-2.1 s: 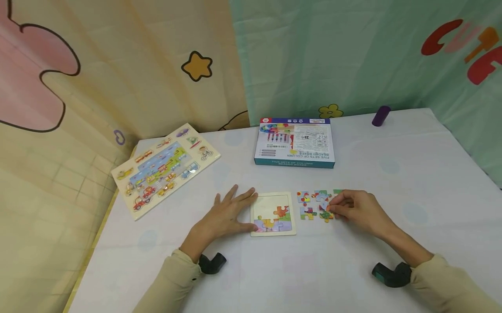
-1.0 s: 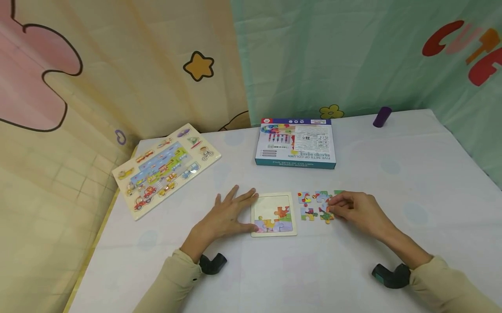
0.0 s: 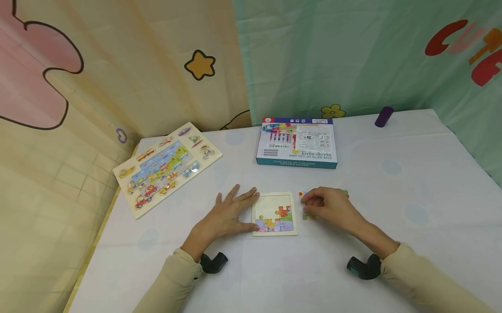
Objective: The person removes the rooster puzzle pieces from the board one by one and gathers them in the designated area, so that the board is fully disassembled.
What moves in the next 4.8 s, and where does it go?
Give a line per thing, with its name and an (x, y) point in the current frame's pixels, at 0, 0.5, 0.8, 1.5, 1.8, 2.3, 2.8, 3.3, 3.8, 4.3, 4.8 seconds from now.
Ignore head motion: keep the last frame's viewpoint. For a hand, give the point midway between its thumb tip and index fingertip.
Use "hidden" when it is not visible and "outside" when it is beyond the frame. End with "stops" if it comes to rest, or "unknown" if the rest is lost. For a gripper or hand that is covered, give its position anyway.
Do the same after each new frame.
orange jigsaw piece: (284, 212) (284, 212) (283, 212) (283, 213) (282, 212) (290, 211) (317, 208) (340, 210) (343, 211) stops
right hand: (304, 207) (286, 215) (286, 216) (286, 215) (284, 212) (293, 210) (321, 207) (343, 204) (346, 208) stops

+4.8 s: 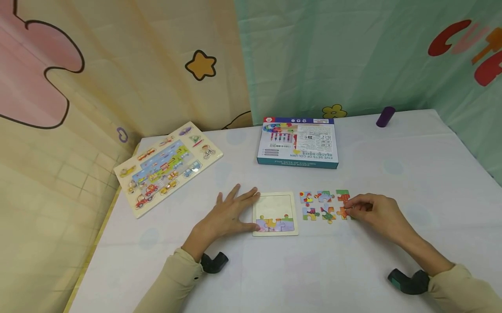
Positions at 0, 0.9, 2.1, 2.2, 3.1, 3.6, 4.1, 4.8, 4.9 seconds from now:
purple and pink corner jigsaw piece: (261, 225) (261, 225) (262, 225) (262, 225) (261, 226) (267, 225) (291, 226) (310, 232) (310, 232)
right hand: (347, 212) (320, 206) (265, 225) (266, 225) (265, 225) (270, 225) (296, 226) (315, 230) (315, 230)

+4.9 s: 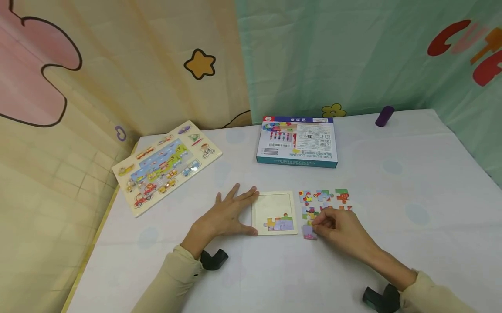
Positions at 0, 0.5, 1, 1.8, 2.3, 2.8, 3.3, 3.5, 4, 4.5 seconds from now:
yellow and purple jigsaw piece: (272, 224) (272, 224) (272, 224) (272, 224) (272, 224) (272, 224) (272, 226) (273, 224) (310, 225) (328, 231)
right hand: (314, 229) (314, 230) (314, 228) (279, 224) (279, 225) (279, 225) (278, 226) (279, 224) (318, 225) (337, 229)

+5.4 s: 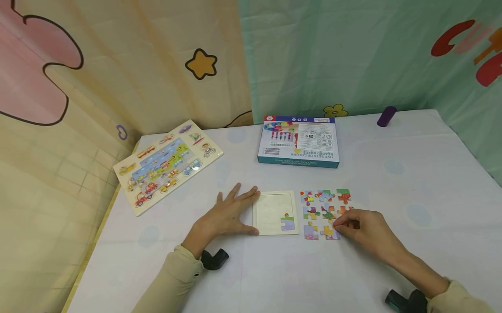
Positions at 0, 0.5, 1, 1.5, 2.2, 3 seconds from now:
right hand: (337, 230) (322, 224) (289, 219) stops

